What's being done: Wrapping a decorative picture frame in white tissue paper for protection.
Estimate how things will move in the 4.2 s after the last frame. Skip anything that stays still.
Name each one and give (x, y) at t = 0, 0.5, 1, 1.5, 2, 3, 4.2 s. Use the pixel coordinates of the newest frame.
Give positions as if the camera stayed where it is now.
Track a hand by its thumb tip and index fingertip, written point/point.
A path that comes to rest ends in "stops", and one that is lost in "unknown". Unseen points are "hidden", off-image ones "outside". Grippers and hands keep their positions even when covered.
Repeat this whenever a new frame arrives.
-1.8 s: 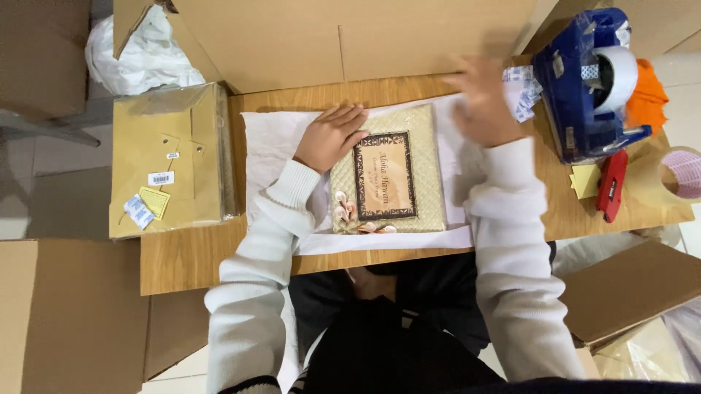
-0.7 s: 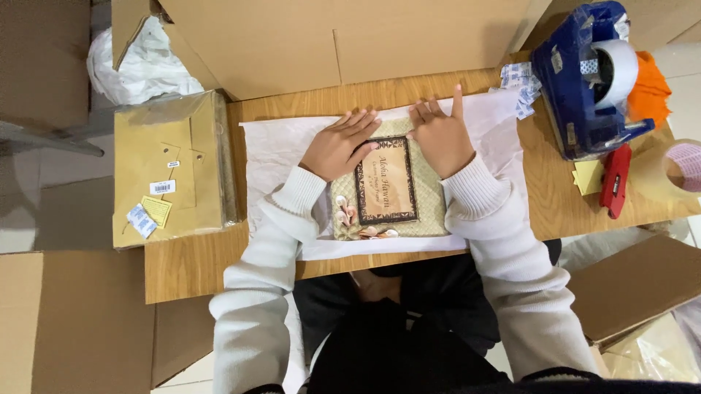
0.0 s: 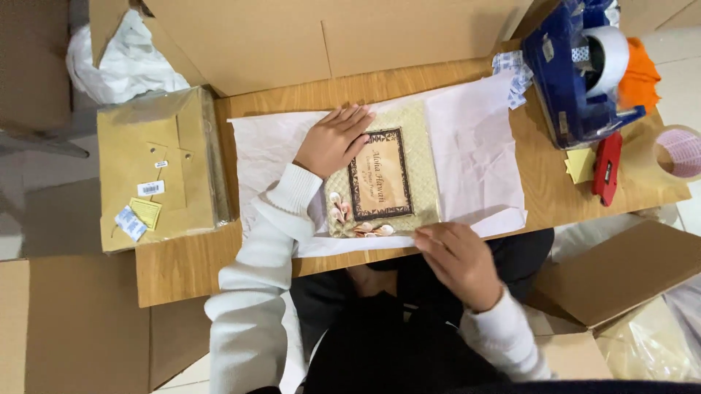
white tissue paper sheet: (378, 172) (381, 173) (388, 174) (387, 178) (388, 181) (392, 179) (394, 182)
left hand: (368, 137)/(373, 116) (367, 134)/(373, 112) (400, 112)/(393, 107) (419, 107)/(408, 98) (423, 110)/(424, 100) (431, 112)/(441, 101) (434, 115)/(437, 104)
right hand: (418, 242)/(420, 240) (437, 242)/(435, 238) (448, 235)/(444, 233) (443, 238)/(463, 233) (444, 237)/(498, 241) (441, 241)/(513, 224) (442, 243)/(498, 218)

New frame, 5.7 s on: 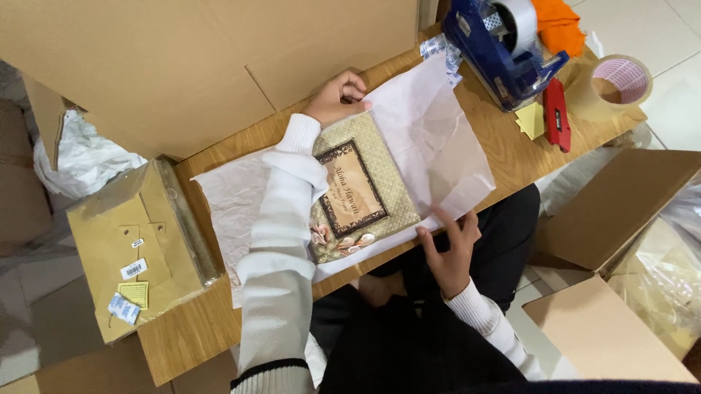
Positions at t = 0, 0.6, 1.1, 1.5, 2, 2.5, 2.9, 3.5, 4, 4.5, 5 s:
left hand: (370, 107)/(366, 88) (371, 105)/(370, 90) (371, 105)/(371, 96) (371, 103)/(374, 80) (371, 107)/(373, 97) (367, 108)/(368, 98) (366, 108)/(369, 95) (368, 108)/(368, 102) (368, 108)/(368, 99) (372, 107)/(374, 99) (369, 110)/(368, 104)
right hand: (419, 228)/(434, 209) (419, 228)/(444, 225) (429, 227)/(429, 220) (431, 220)/(432, 215) (431, 223)/(434, 214) (427, 224)/(419, 226) (422, 225)/(418, 219) (435, 226)/(441, 209) (433, 227)/(428, 219) (438, 232)/(427, 221) (434, 229)/(432, 219)

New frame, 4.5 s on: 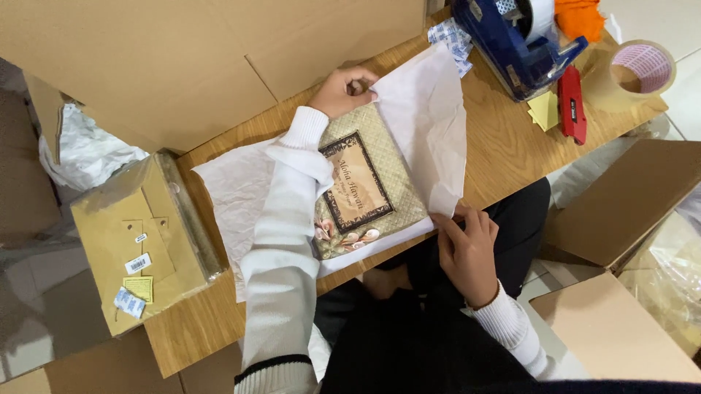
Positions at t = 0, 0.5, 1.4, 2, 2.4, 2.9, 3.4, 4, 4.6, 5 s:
white tissue paper sheet: (360, 181) (360, 181) (361, 183) (361, 182) (369, 182) (367, 182) (373, 182) stops
left hand: (377, 97)/(380, 88) (374, 100)/(373, 93) (374, 101)/(377, 96) (374, 102)/(371, 96) (376, 105)/(375, 94) (375, 103)/(375, 92) (373, 103)/(375, 92) (374, 103)/(374, 95) (375, 104)/(373, 84) (371, 103)/(367, 75)
right hand: (444, 227)/(433, 215) (440, 223)/(438, 213) (438, 221)/(440, 217) (442, 225)/(433, 215) (433, 233)/(423, 227) (419, 227)/(423, 223) (414, 227)/(417, 219) (404, 228)/(416, 225) (406, 228)/(420, 229) (412, 228)/(419, 220)

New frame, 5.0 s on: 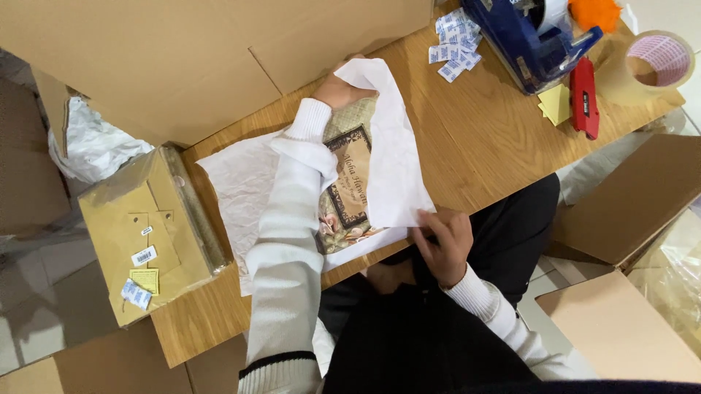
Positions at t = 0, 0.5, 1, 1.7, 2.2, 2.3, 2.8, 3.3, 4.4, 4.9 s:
white tissue paper sheet: (378, 175) (371, 176) (369, 177) (364, 180) (357, 178) (356, 178) (357, 178) (363, 175) (367, 171) (367, 177)
left hand: (375, 95)/(371, 66) (376, 86)/(380, 81) (370, 85)/(378, 80) (356, 41)/(373, 81) (357, 103)/(359, 85) (350, 105)/(352, 86) (346, 87)/(347, 83) (369, 81)/(363, 62) (369, 92)/(368, 96) (381, 99)/(385, 87)
right hand: (415, 222)/(423, 214) (418, 226)/(415, 224) (414, 232)/(409, 230) (418, 234)/(415, 231) (417, 235)/(415, 233) (417, 234)/(414, 231) (417, 233)/(415, 230) (482, 213)/(496, 214) (404, 74)/(403, 71) (415, 138)/(408, 110)

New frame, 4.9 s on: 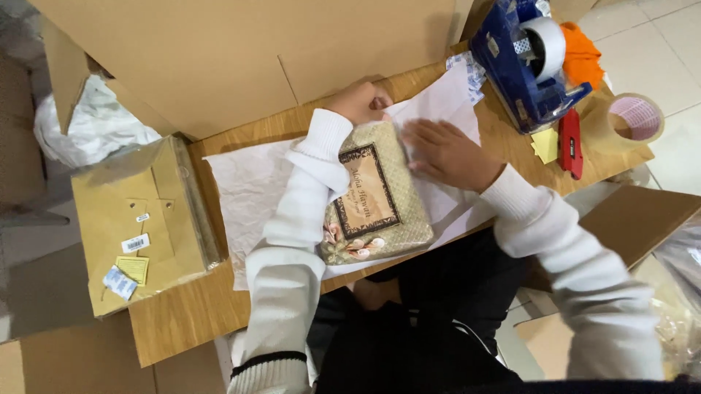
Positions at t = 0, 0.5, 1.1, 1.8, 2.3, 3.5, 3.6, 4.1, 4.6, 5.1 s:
woven decorative picture frame: (369, 192) (369, 192) (369, 192) (369, 192) (369, 192) (377, 205) (387, 209) (389, 217) (384, 204) (374, 214)
white tissue paper sheet: (367, 189) (367, 188) (368, 188) (366, 195) (369, 196) (377, 202) (389, 203) (397, 216) (390, 208) (382, 226)
left hand: (388, 119)/(392, 109) (388, 119)/(406, 105) (383, 118)/(407, 114) (383, 124)/(407, 118) (387, 122)/(401, 117) (425, 148)/(431, 141) (442, 161)/(452, 155) (354, 270)/(350, 255) (374, 291)/(339, 261) (333, 271)/(308, 239)
right hand: (417, 158)/(414, 131) (412, 137)/(400, 118) (445, 116)/(446, 90) (439, 244)/(431, 225) (419, 244)/(431, 234) (398, 287)/(413, 285) (383, 297)/(401, 288) (554, 165)/(545, 157) (462, 195)/(460, 176) (454, 244)/(457, 220)

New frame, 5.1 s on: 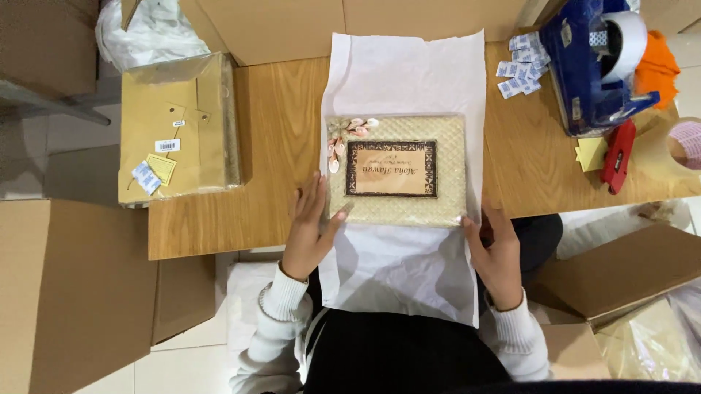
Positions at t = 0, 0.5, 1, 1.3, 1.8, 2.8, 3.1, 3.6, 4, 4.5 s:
white tissue paper sheet: (401, 178) (395, 175) (393, 169) (397, 170) (398, 176) (398, 177) (398, 175) (397, 174) (393, 172) (388, 169)
left hand: (341, 214)/(325, 175) (316, 186)/(325, 176) (324, 147)/(331, 119) (340, 125)/(340, 116) (472, 111)/(467, 99) (407, 94)/(436, 56) (313, 136)/(310, 110) (332, 147)/(325, 117) (319, 155)/(324, 122) (334, 179)/(329, 142)
right hand: (466, 220)/(477, 197) (465, 206)/(457, 190) (445, 152)/(438, 126) (456, 125)/(443, 114) (442, 137)/(437, 127) (446, 142)/(442, 123) (447, 139)/(445, 122) (444, 140)/(455, 141) (458, 155)/(456, 144) (457, 179)/(453, 159)

